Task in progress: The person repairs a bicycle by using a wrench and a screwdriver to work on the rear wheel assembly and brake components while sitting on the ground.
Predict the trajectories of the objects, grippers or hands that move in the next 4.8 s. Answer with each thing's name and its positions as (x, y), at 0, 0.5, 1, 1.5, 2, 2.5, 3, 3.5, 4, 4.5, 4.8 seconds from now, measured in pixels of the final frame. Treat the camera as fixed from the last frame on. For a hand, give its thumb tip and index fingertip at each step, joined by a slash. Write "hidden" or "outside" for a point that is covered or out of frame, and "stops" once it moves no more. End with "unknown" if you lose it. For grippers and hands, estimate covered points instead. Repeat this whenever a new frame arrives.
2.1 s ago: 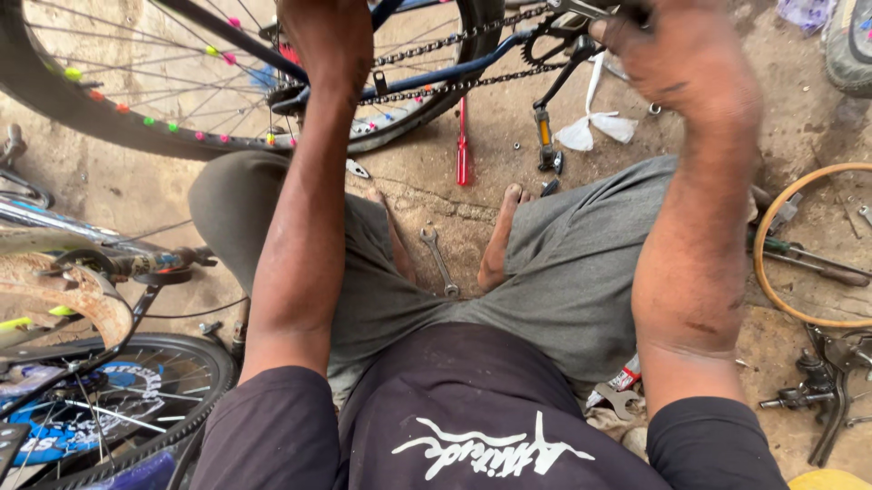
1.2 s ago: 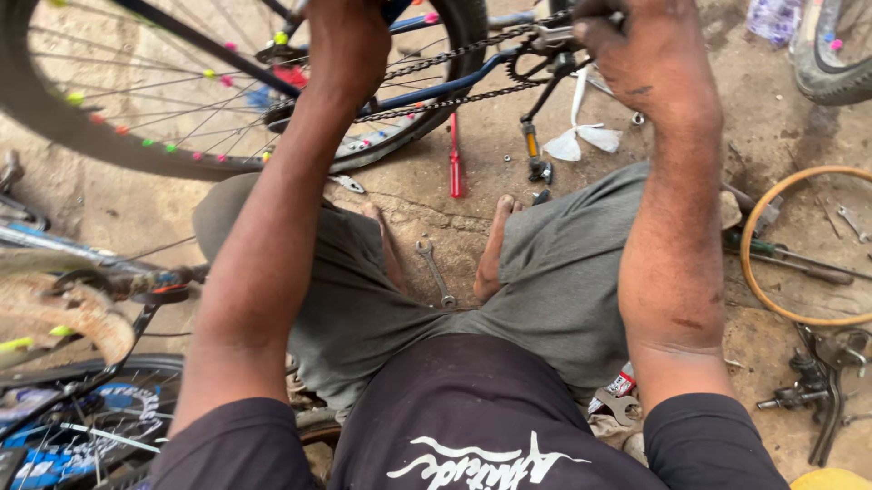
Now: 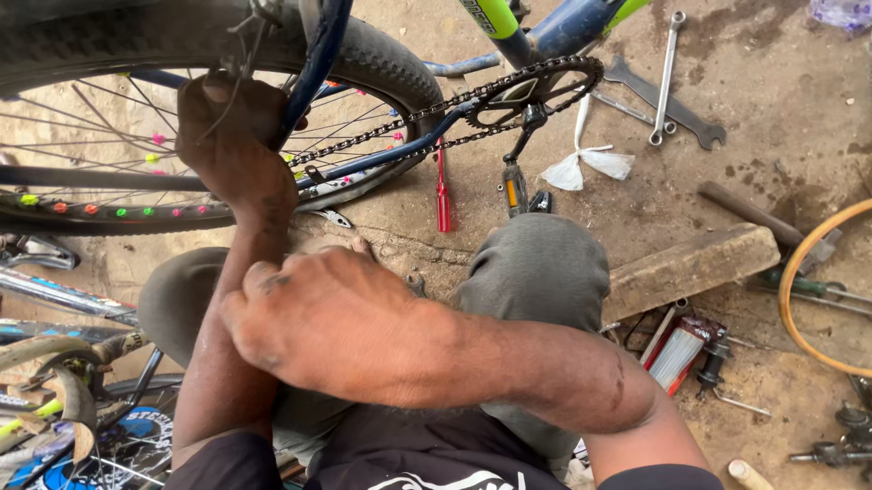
silver open-end wrench: (377, 95) (368, 54) (377, 26) (462, 3) outside outside outside outside (269, 21) outside outside
left hand: (223, 85)/(240, 86) (234, 75)/(242, 79) (227, 67)/(255, 74) (260, 61)/(289, 73) (294, 56)/(311, 67) (299, 58)/(311, 63) (312, 58)/(323, 66) (316, 80)/(307, 63) (301, 67)/(306, 71) stops
right hand: (260, 324)/(269, 300) (391, 65)/(388, 44) (391, 18)/(387, 16) (505, 2)/outside outside outside outside (233, 54)/(236, 41) (293, 40)/(272, 25) outside outside

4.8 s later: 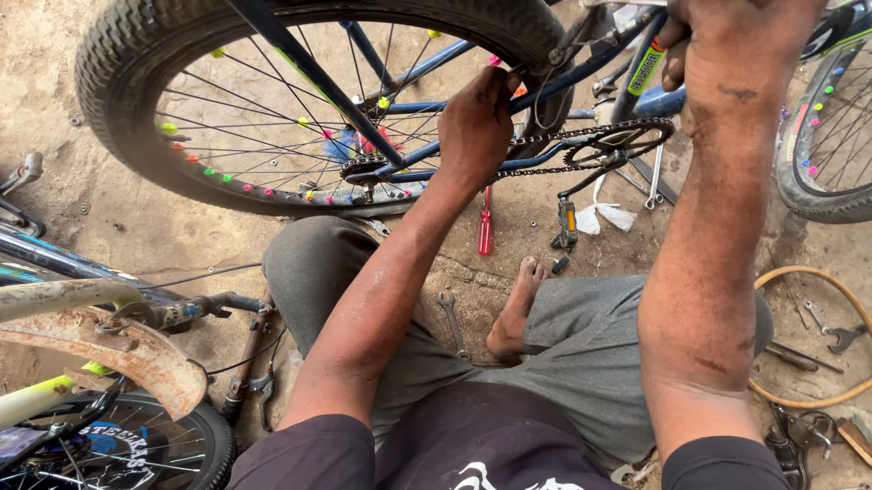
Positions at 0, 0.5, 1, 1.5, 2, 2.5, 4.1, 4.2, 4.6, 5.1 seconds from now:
silver open-end wrench: (647, 3) (546, 41) outside (535, 46) (544, 39) (554, 31) hidden hidden (600, 55) (607, 28)
right hand: outside/(689, 4) (507, 75)/(512, 73) outside (511, 74)/(517, 64) outside (510, 57)/(526, 53) unknown

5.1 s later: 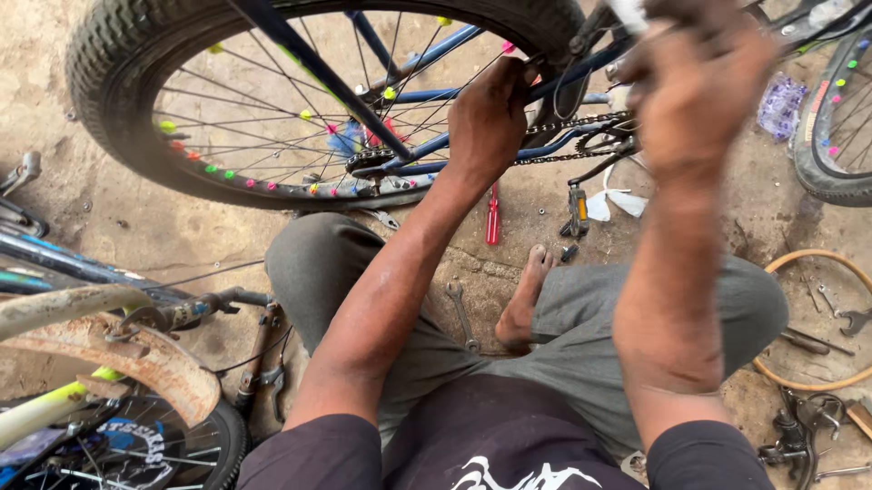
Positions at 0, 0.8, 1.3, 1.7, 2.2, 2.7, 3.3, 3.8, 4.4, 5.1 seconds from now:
silver open-end wrench: (631, 18) (595, 34) (654, 3) (625, 29) hidden hidden (588, 28) (675, 7) outside (553, 142)
left hand: (528, 73)/(523, 76) (532, 72)/(525, 75) (531, 74)/(523, 80) (528, 71)/(520, 76) (526, 74)/(519, 83) (527, 74)/(519, 79) (527, 79)/(518, 81) (525, 71)/(517, 78) (532, 65)/(528, 79) (497, 73)/(493, 90)
right hand: (655, 27)/(639, 15) (594, 59)/(606, 16) (667, 3)/(660, 5) (629, 57)/(618, 32) outside outside (541, 56)/(556, 46) (699, 15)/(685, 10) outside (567, 183)/(556, 170)

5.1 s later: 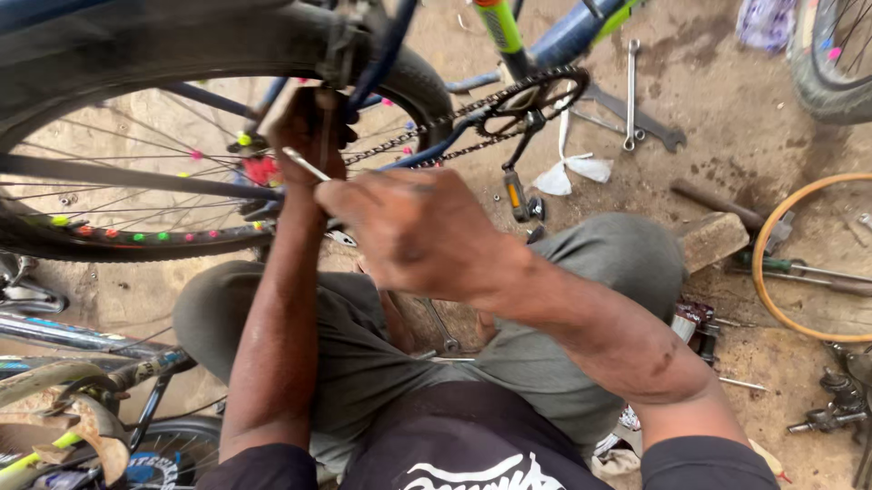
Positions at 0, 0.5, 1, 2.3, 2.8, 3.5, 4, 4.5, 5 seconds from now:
silver open-end wrench: (316, 171) (387, 143) (384, 66) (450, 101) outside (501, 107) (478, 120) (354, 7) outside
left hand: (328, 91)/(341, 105) (279, 103)/(300, 115) (282, 101)/(303, 109) (329, 111)/(334, 109) (332, 111)/(320, 95) (360, 119)/(342, 105) (368, 130)/(345, 108) (381, 97)/(345, 67) (396, 90)/(350, 57)
right hand: (354, 203)/(332, 196) (419, 153)/(397, 140) (397, 95)/(399, 72) (456, 108)/(462, 107) outside (521, 95)/(507, 73) (510, 101)/(497, 74) (380, 18)/(368, 6) outside

